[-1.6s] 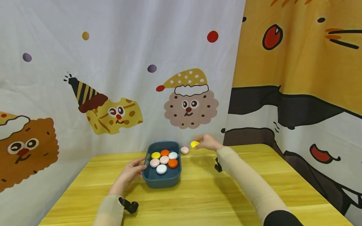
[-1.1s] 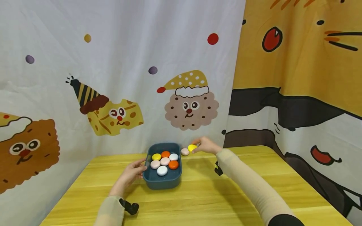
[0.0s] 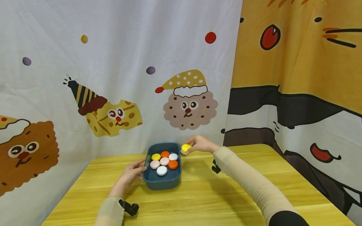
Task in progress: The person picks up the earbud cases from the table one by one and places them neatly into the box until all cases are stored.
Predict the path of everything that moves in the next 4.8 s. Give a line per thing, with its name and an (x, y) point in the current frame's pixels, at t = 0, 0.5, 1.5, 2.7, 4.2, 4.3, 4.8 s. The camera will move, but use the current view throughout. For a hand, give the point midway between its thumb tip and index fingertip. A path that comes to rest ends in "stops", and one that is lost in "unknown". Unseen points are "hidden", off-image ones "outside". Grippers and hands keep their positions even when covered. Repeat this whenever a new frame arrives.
yellow earbud case: (186, 148) (182, 150) (173, 159) (173, 170) (170, 178) stops
right hand: (186, 149) (182, 151) (172, 160) (172, 169) (186, 148) stops

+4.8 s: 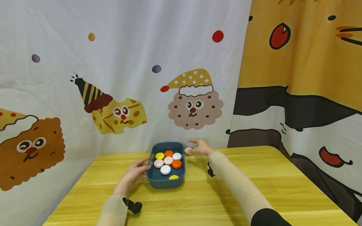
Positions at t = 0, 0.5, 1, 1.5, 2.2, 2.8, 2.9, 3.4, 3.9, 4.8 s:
pale pink earbud case: (188, 151) (188, 151) (188, 151) (187, 150) (187, 151) (190, 154) (190, 153) (190, 153) (192, 152) (199, 151)
right hand: (190, 147) (190, 148) (189, 149) (187, 149) (187, 154) (192, 156) (192, 155) (190, 155) (192, 154) (199, 152)

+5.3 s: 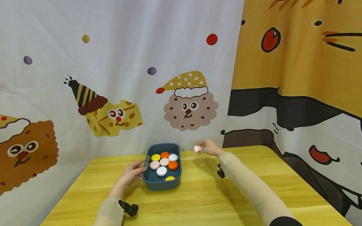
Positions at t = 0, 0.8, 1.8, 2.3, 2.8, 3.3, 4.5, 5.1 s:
pale pink earbud case: (198, 149) (197, 148) (190, 142) (182, 143) (176, 144) (172, 146) (163, 155) (160, 158)
right hand: (197, 150) (197, 149) (189, 143) (182, 144) (175, 145) (171, 147) (162, 157) (159, 160)

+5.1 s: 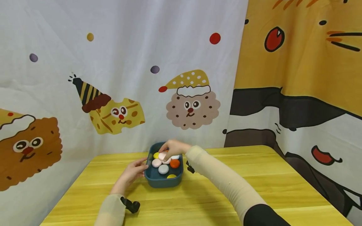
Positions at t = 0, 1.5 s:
pale pink earbud case: (162, 156) (157, 166)
right hand: (161, 158) (156, 169)

